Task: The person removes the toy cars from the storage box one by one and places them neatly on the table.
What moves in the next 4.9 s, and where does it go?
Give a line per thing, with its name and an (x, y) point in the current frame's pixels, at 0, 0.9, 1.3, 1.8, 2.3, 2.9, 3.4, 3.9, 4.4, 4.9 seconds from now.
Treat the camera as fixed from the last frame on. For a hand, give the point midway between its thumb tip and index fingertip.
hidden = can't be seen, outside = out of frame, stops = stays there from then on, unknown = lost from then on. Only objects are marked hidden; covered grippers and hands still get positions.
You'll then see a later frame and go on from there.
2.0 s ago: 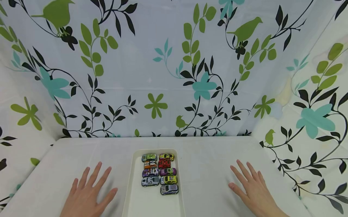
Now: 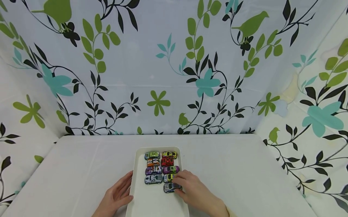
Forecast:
silver and purple toy car: (172, 187) (171, 191) (170, 192) (175, 177) (190, 165) (196, 165) (196, 162) (195, 158) stops
right hand: (170, 186) (170, 190) (169, 192) (175, 177) (188, 165) (193, 165) (194, 161) (193, 158) (194, 155) (185, 160)

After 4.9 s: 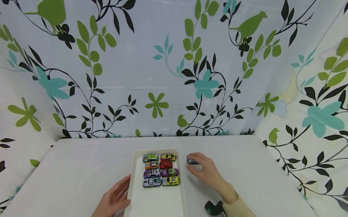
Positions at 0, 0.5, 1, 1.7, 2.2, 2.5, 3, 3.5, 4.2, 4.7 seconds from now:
yellow and white toy car: (171, 181) (171, 181) (168, 183) (168, 188) (169, 186) (171, 185) (179, 181) (190, 174) (194, 173) (194, 169)
right hand: (184, 163) (171, 181) (168, 183) (168, 187) (169, 187) (171, 184) (179, 180) (190, 173) (194, 172) (195, 170)

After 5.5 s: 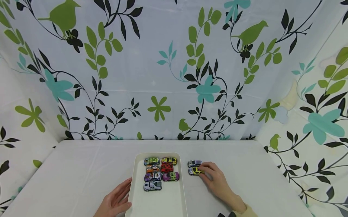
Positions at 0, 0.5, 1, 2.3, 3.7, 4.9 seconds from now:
right hand: (196, 171) (196, 171) (193, 170) (170, 176) (171, 174) (177, 175)

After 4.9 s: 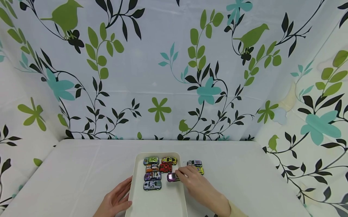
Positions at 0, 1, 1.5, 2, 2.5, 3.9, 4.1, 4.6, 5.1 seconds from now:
purple and green toy car: (174, 177) (181, 178) (188, 177) (193, 178) (196, 178) (197, 176) stops
right hand: (178, 175) (182, 179) (189, 178) (195, 177) (198, 180) (197, 177) (196, 176) (179, 171) (164, 168)

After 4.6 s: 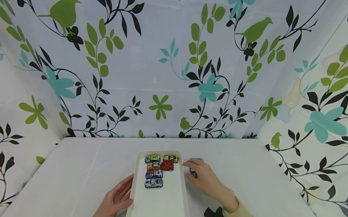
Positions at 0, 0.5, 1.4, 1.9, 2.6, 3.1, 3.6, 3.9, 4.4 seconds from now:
red toy car: (167, 166) (167, 166) (168, 168) (168, 169) (170, 171) (177, 167) (182, 167) (185, 166) (193, 164)
right hand: (181, 169) (165, 166) (169, 166) (170, 168) (169, 171) (175, 167) (181, 166) (184, 165) (192, 162)

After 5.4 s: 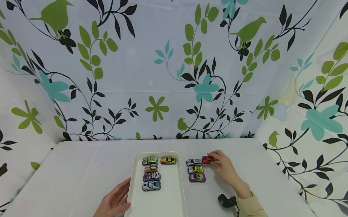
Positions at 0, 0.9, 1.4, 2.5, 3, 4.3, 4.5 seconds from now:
right hand: (206, 158) (206, 160) (205, 160) (178, 155) (164, 158) (164, 163) (164, 163)

